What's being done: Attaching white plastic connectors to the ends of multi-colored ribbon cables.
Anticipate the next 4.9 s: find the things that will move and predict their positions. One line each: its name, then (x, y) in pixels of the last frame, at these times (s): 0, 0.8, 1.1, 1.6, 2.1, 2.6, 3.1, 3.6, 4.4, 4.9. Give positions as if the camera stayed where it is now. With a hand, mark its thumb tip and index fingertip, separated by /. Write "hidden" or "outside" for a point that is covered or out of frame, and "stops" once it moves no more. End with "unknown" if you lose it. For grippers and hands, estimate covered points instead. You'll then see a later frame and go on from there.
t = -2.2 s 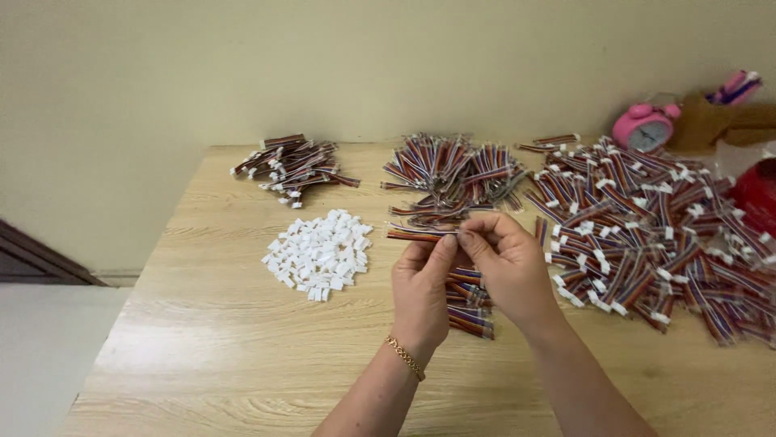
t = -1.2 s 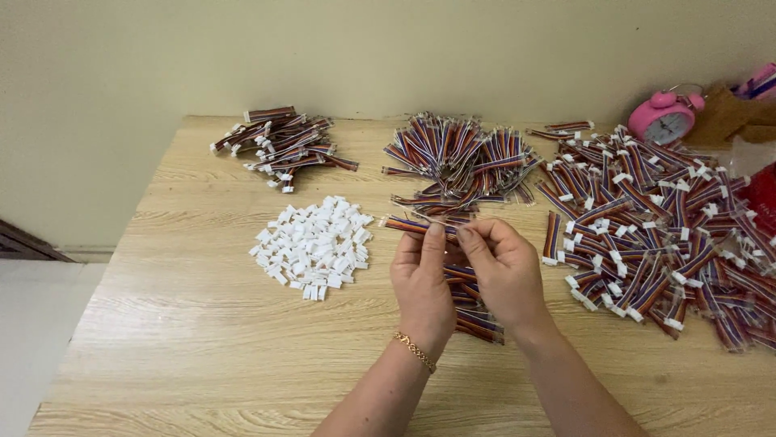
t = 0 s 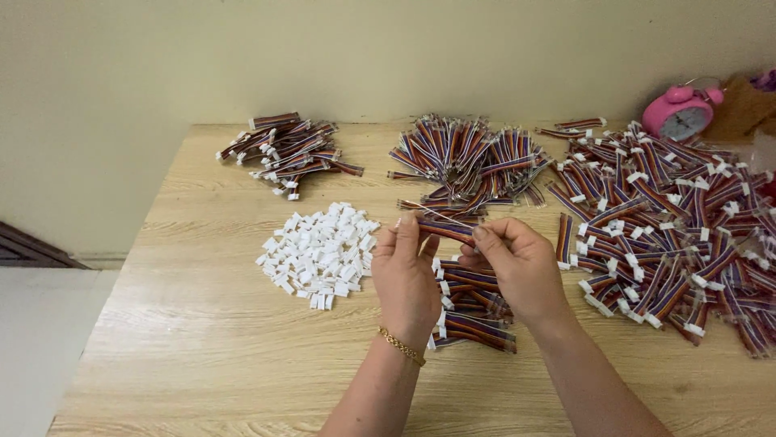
multi-colored ribbon cable: (441, 228) (450, 220) (449, 220) (451, 234) (458, 232) (460, 233) (459, 228) (465, 233) (468, 237) (475, 244)
left hand: (408, 215)/(416, 220) (417, 215)/(432, 200) (465, 234)/(468, 224) (448, 220)/(460, 230) (420, 216)/(432, 212) (425, 212)/(439, 207) (471, 232)/(480, 228) (440, 214)/(449, 217) (465, 228)/(469, 220) (474, 238)/(478, 230)
right hand: (480, 230)/(473, 236) (484, 222)/(479, 225) (484, 221)/(477, 224) (486, 236)/(479, 237) (494, 237)/(487, 239) (497, 237)/(489, 243) (492, 236)/(482, 237) (499, 241)/(492, 242) (476, 240)/(463, 233) (475, 252)/(464, 255)

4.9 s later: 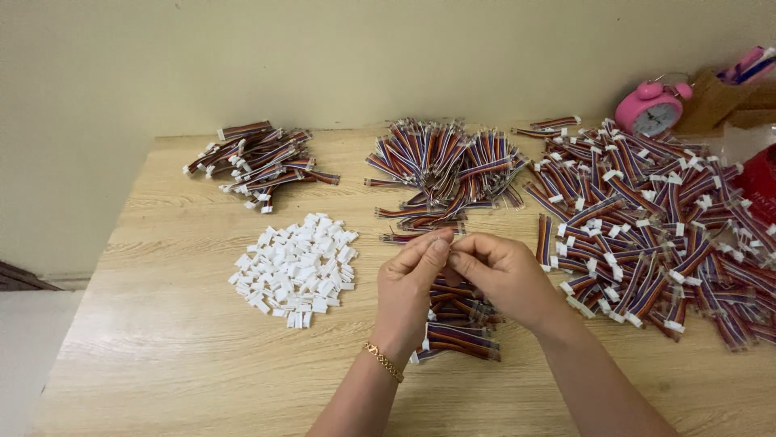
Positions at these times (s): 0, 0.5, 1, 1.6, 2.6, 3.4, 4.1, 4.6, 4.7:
multi-colored ribbon cable: (451, 248) (448, 246) (445, 262) (438, 263) (442, 245) (456, 258) (464, 265) stops
white plastic connector: hidden hidden hidden hidden (427, 262) (430, 254) (444, 258) stops
left hand: (449, 243)/(454, 234) (443, 245)/(445, 239) (434, 252)/(438, 251) (391, 236)/(383, 225) (421, 263)/(434, 255) (426, 259)/(430, 238) (435, 257)/(448, 240) stops
right hand: (451, 256)/(441, 259) (453, 251)/(444, 255) (456, 269)/(446, 271) (444, 266)/(437, 274) (445, 249)/(437, 258) (463, 259)/(455, 271) (470, 266)/(467, 280) stops

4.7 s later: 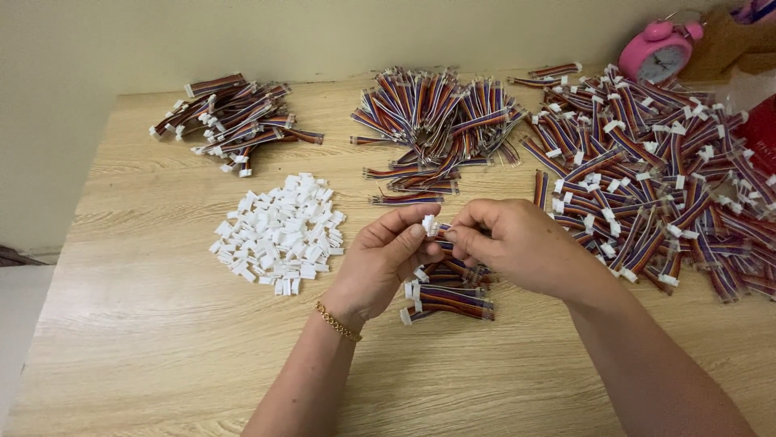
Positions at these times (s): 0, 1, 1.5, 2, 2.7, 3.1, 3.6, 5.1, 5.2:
white plastic connector: (429, 225) (432, 227) (433, 227) (434, 224) (436, 223) (437, 225) (438, 228) stops
left hand: (420, 226)/(433, 207) (422, 227)/(435, 210) (425, 231)/(434, 212) (427, 231)/(432, 210) (428, 228)/(430, 207) (432, 228)/(442, 224) (434, 229)/(445, 229) (434, 238)/(445, 234) (434, 237)/(444, 233)

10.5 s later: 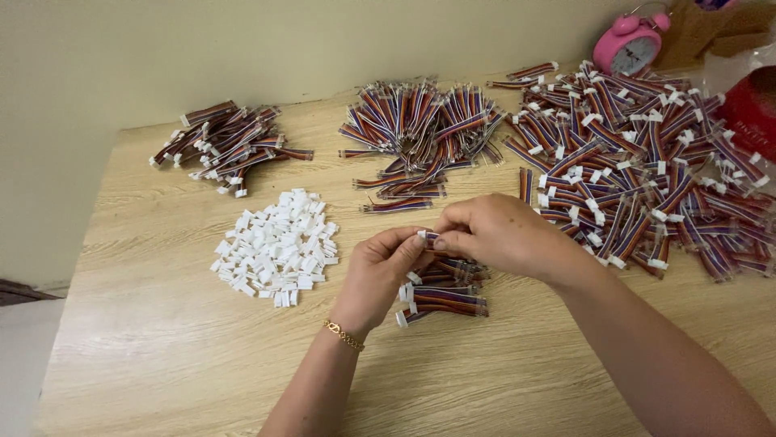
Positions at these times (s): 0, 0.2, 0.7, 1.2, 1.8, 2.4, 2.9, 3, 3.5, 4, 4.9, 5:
multi-colored ribbon cable: (436, 238) (435, 238) (431, 235) (424, 235) (428, 236) (410, 261) stops
white plastic connector: (422, 235) (422, 236) (420, 235) (416, 237) (394, 240) (387, 274) stops
multi-colored ribbon cable: (412, 192) (412, 192) (412, 192) (412, 192) (412, 192) (411, 191) (419, 173) (422, 170) (386, 203) (385, 221) (409, 221) (408, 216)
left hand: (419, 238)/(426, 231) (419, 239)/(426, 233) (418, 238)/(424, 232) (417, 245)/(425, 235) (400, 249)/(399, 234) (394, 260)/(393, 243) (384, 246)/(383, 230) (388, 241)/(389, 228) (419, 203)/(425, 206) (411, 216)/(418, 222) (391, 205)/(394, 205) (407, 211)/(408, 206)
right hand: (447, 238)/(443, 247) (446, 233)/(439, 244) (449, 233)/(448, 245) (440, 238)/(445, 257) (458, 211)/(450, 212) (438, 204)/(437, 188) (433, 165)/(440, 162) (439, 155)/(441, 150) (424, 198)/(418, 189) (424, 220)/(418, 215) (447, 215)/(432, 202) (427, 222)/(412, 219)

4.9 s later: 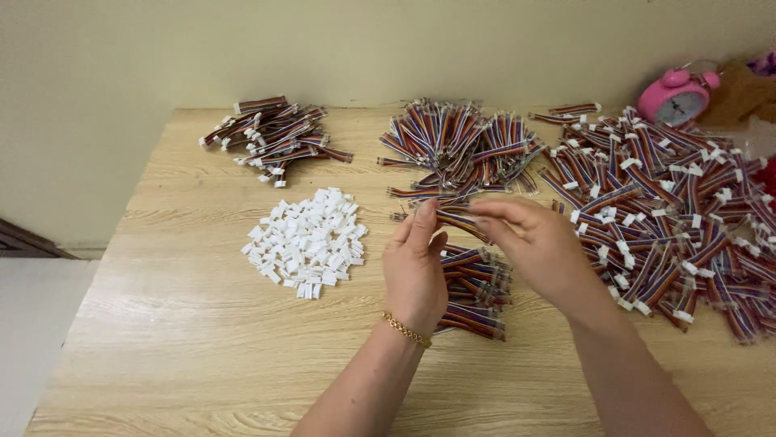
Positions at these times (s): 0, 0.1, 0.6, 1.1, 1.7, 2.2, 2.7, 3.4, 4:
multi-colored ribbon cable: (455, 220) (454, 214) (463, 226) (449, 233) (441, 236) (442, 236) (444, 238) (454, 231) (458, 236)
left hand: (433, 204)/(434, 205) (447, 212)/(446, 208) (453, 221)/(457, 216) (439, 225)/(446, 217) (391, 220)/(387, 214) (363, 229)/(359, 232) (356, 225)/(354, 228) (433, 237)/(436, 227) (426, 232)/(432, 218)
right hand: (486, 221)/(472, 207) (467, 224)/(452, 220) (467, 234)/(456, 240) (455, 238)/(443, 236) (446, 238)/(442, 243) (447, 239)/(446, 247) (449, 243)/(444, 246) (460, 236)/(453, 238) (462, 240)/(458, 246)

